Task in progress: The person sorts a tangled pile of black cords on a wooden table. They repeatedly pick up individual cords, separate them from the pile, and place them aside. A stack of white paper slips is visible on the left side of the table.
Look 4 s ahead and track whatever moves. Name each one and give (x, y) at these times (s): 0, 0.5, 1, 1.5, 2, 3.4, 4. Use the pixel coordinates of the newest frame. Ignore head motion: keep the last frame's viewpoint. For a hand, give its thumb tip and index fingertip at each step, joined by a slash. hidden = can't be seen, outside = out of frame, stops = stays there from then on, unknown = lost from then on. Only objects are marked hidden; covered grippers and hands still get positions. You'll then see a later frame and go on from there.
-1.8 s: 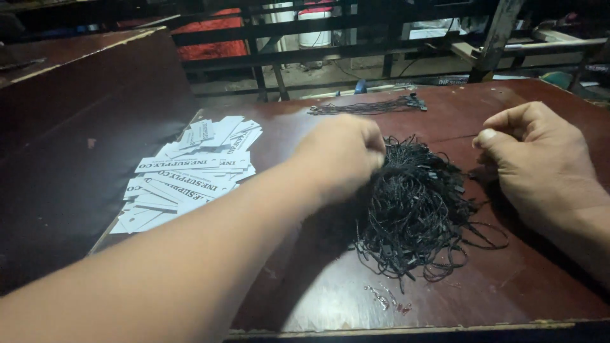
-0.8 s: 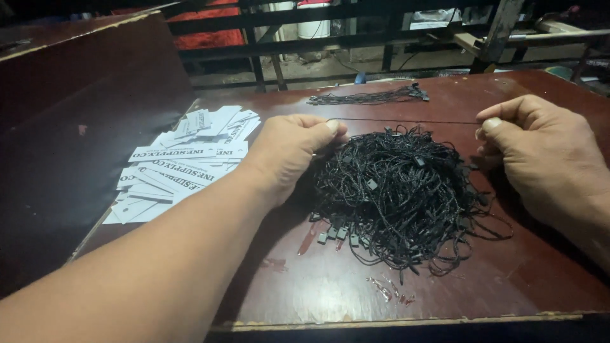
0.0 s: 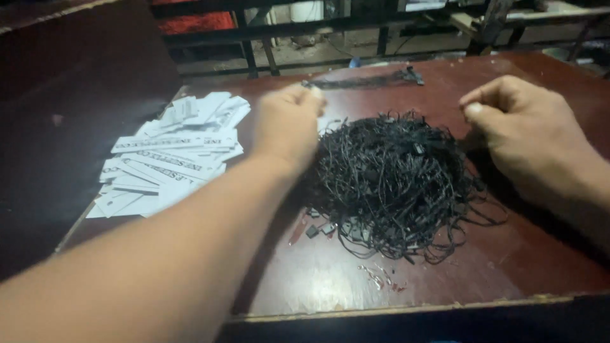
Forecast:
black tag cord: (393, 108) (375, 110) (370, 108) (376, 104) (378, 107) (363, 84) hidden
left hand: (317, 92)/(327, 113) (320, 104)/(320, 107) (302, 107)/(307, 98) (340, 109)/(334, 115) (341, 96)/(328, 106) (353, 92)/(326, 93) (343, 89)/(314, 84)
right hand: (471, 109)/(460, 112) (425, 103)/(426, 108) (430, 95)/(431, 103) (426, 105)/(423, 91) (425, 94)/(419, 85) (408, 97)/(407, 75) (416, 95)/(418, 69)

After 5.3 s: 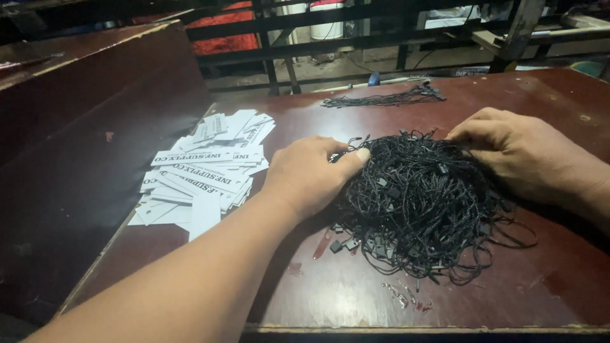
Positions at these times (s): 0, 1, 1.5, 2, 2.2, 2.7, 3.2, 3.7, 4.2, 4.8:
black tag cord: hidden hidden hidden hidden hidden hidden (471, 149) (429, 109) (435, 92) (383, 137)
left hand: (366, 149)/(348, 154) (363, 150)/(347, 155) (355, 148)/(340, 147) (360, 145)/(346, 150) (361, 144)/(346, 150) (360, 147)/(343, 152) (358, 145)/(343, 152) (461, 127)/(433, 74) (422, 91)/(418, 97) (316, 139)/(316, 153)
right hand: (457, 155)/(445, 155) (507, 100)/(498, 110) unknown

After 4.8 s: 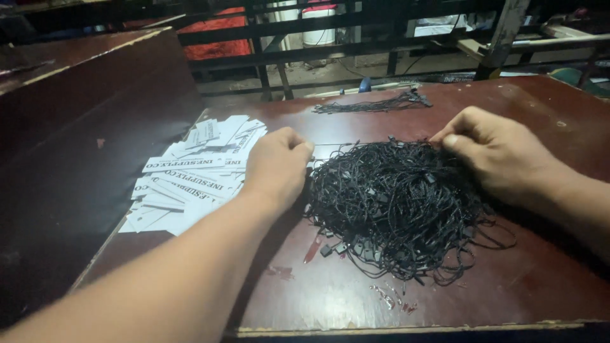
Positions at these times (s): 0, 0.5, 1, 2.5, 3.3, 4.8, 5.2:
black tag cord: (372, 143) (359, 144) (376, 124) (383, 138) (379, 111) hidden hidden
left hand: (308, 145)/(307, 158) (311, 134)/(313, 145) (311, 132)/(313, 143) (331, 141)/(317, 143) (337, 108)/(331, 123) (327, 124)/(312, 162) (323, 129)/(306, 167)
right hand: (445, 138)/(440, 146) (424, 121)/(420, 127) (437, 116)/(435, 121) (439, 131)/(435, 139) (426, 111)/(432, 111) (447, 143)/(438, 151) (455, 154)/(445, 158)

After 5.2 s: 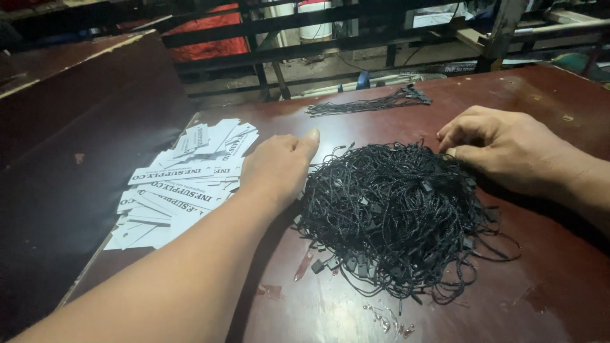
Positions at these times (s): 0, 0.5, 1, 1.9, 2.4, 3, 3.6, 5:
black tag cord: hidden (441, 141) (434, 136) (380, 124) (373, 140) (374, 131) (374, 134) (380, 131)
left hand: (313, 130)/(298, 170) (313, 136)/(295, 176) (358, 110)/(352, 98) (305, 119)/(304, 131) (296, 143)/(295, 157) (302, 132)/(300, 144) (312, 147)/(318, 134) (324, 132)/(319, 150)
right hand: (454, 152)/(443, 156) (469, 122)/(470, 133) (466, 131)/(457, 124) (459, 129)/(458, 133) (451, 134)/(450, 144) (441, 127)/(448, 136) (440, 128)/(432, 121) (433, 121)/(433, 124)

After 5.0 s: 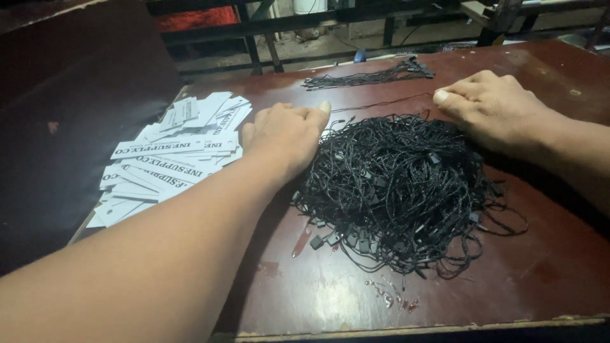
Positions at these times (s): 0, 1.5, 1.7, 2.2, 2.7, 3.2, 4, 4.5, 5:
black tag cord: (381, 104) (371, 79) (369, 80) (368, 79) (368, 80) hidden hidden hidden hidden
left hand: (323, 102)/(317, 124) (325, 90)/(309, 88) (325, 88)/(309, 85) (325, 91)/(309, 93) (325, 93)/(308, 94) (319, 81)/(297, 70) (330, 89)/(312, 91) (338, 104)/(322, 84) (337, 80)/(328, 66)
right hand: (438, 93)/(437, 98) (419, 88)/(420, 82) (416, 92)/(412, 95) (413, 88)/(419, 78) (411, 89)/(419, 77) (421, 78)/(435, 56) (433, 117)/(418, 116) (424, 93)/(426, 72) (407, 84)/(388, 50)

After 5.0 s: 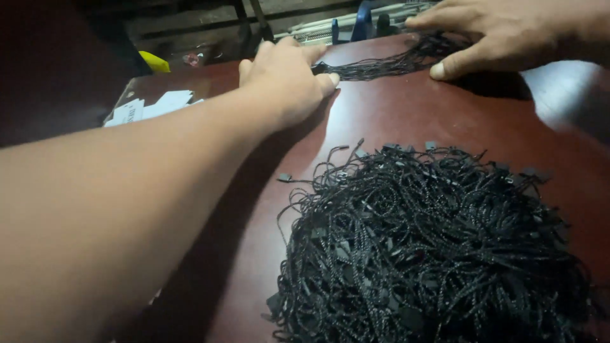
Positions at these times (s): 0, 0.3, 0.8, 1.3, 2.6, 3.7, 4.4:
bundle of straightened black cords: (376, 68) (380, 66) (379, 63) (391, 67) stops
left hand: (337, 73)/(324, 48) (330, 68)/(327, 71) (319, 63)/(319, 69) (306, 63)/(295, 46) (317, 181)/(317, 172) outside/(387, 184) (423, 273)/(365, 191)
right hand: (435, 75)/(409, 21) (437, 65)/(426, 45) (442, 58)/(433, 49) (472, 37)/(477, 2) (549, 193)/(520, 184) outside/(587, 176) (577, 203)/(552, 198)

